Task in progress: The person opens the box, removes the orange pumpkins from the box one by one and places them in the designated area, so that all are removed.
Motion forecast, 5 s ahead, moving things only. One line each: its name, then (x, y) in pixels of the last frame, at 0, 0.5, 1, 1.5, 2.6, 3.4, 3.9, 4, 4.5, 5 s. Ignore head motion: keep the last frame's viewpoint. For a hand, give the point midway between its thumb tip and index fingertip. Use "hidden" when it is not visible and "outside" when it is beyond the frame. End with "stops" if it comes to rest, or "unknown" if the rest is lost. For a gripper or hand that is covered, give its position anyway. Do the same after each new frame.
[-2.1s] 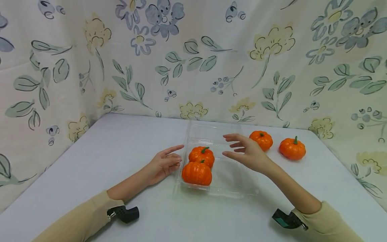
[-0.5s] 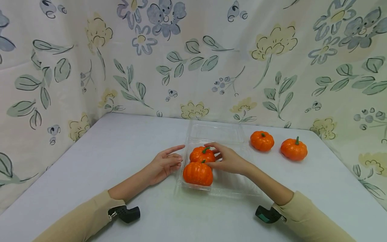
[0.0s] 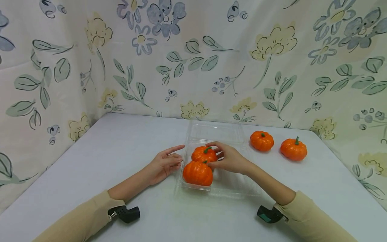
small orange pumpkin: (204, 155) (207, 155) (211, 154) (215, 153) (226, 154) (233, 155) (238, 155) (239, 155) (245, 156) (251, 153)
right hand: (206, 156) (209, 156) (213, 154) (217, 152) (229, 151) (237, 152) (242, 152) (243, 152) (250, 153) (257, 151)

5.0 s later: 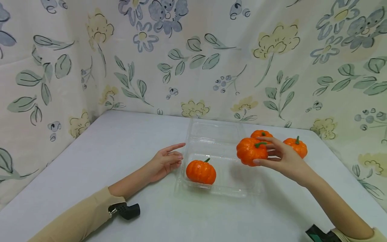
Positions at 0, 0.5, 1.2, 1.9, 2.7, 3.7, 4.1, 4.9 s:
small orange pumpkin: (252, 152) (255, 150) (261, 147) (266, 148) (268, 153) (269, 158) (269, 160) (268, 161)
right hand: (258, 150) (261, 148) (266, 145) (271, 146) (273, 151) (273, 156) stops

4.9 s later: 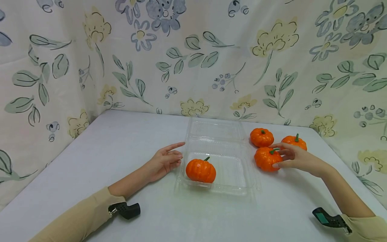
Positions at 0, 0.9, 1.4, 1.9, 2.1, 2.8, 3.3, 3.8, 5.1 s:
right hand: (273, 156) (277, 153) (279, 150) (280, 145) (280, 143) (269, 145) (261, 148) (255, 149) (222, 154)

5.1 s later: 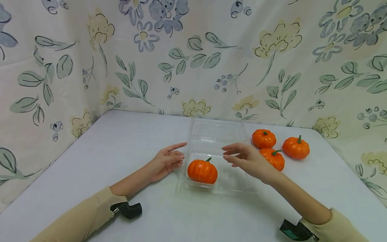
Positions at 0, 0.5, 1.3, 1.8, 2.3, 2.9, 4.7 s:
small orange pumpkin: (203, 171) (203, 171) (203, 171) (200, 172) (201, 172) (202, 167) (215, 165)
right hand: (223, 155) (214, 160) (205, 165) (202, 165) (200, 166) (203, 163) (216, 162)

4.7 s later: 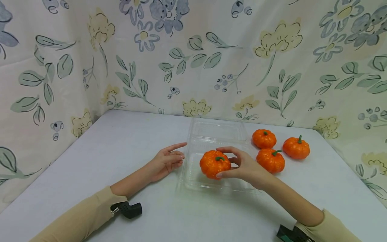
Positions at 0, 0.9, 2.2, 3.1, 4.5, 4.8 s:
small orange pumpkin: (215, 165) (223, 163) (236, 161) (247, 161) (267, 154) (272, 153)
right hand: (217, 162) (225, 161) (240, 159) (251, 158) (272, 152) (277, 150)

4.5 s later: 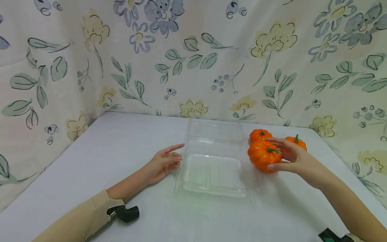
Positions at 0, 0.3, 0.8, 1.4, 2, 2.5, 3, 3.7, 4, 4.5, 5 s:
small orange pumpkin: (264, 154) (270, 153) (276, 153) (286, 152) (298, 154) (305, 158) (305, 164) (303, 169) stops
right hand: (269, 152) (274, 150) (281, 151) (291, 151) (300, 153) (307, 156) (308, 161) (305, 166) stops

